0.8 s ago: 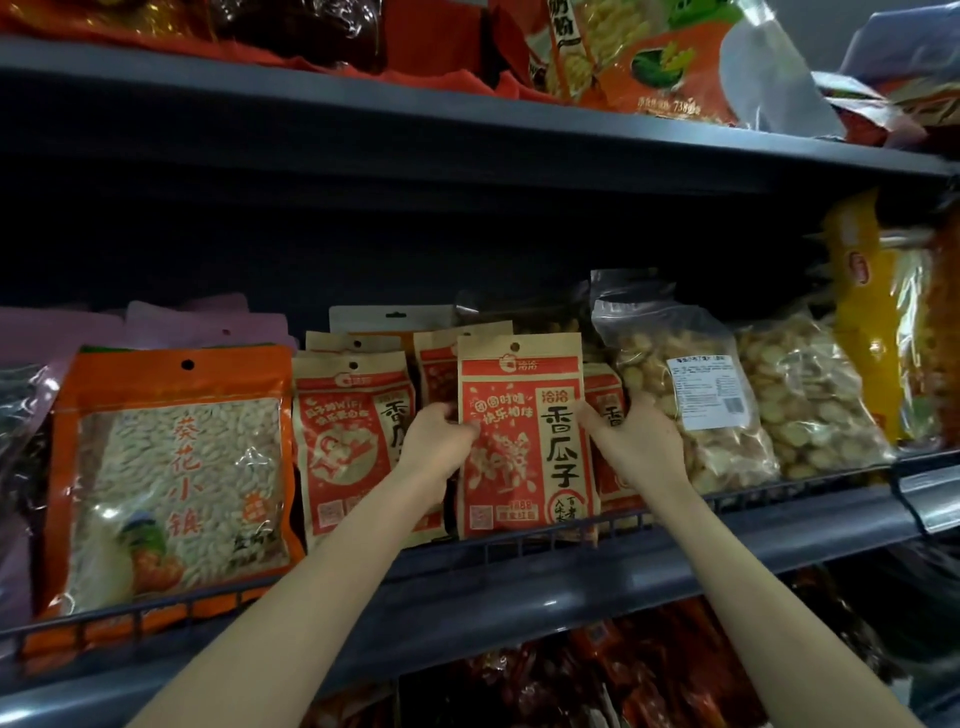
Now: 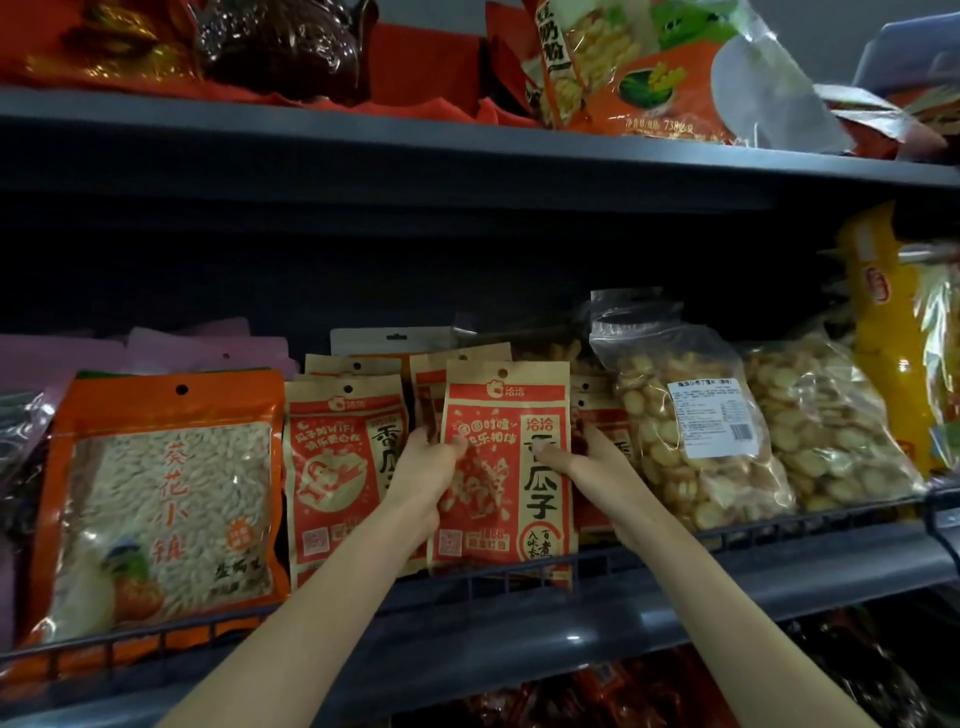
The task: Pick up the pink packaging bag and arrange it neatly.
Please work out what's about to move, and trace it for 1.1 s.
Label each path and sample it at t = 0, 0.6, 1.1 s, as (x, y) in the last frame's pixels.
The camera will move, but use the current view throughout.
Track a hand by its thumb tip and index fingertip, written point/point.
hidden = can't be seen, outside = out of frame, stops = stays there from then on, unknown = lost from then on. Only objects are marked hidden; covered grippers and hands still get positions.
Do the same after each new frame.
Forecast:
left hand: (464, 433)/(449, 427) (452, 444)/(444, 422) (456, 459)/(435, 398)
right hand: (526, 438)/(543, 427) (491, 449)/(506, 428) (507, 453)/(525, 420)

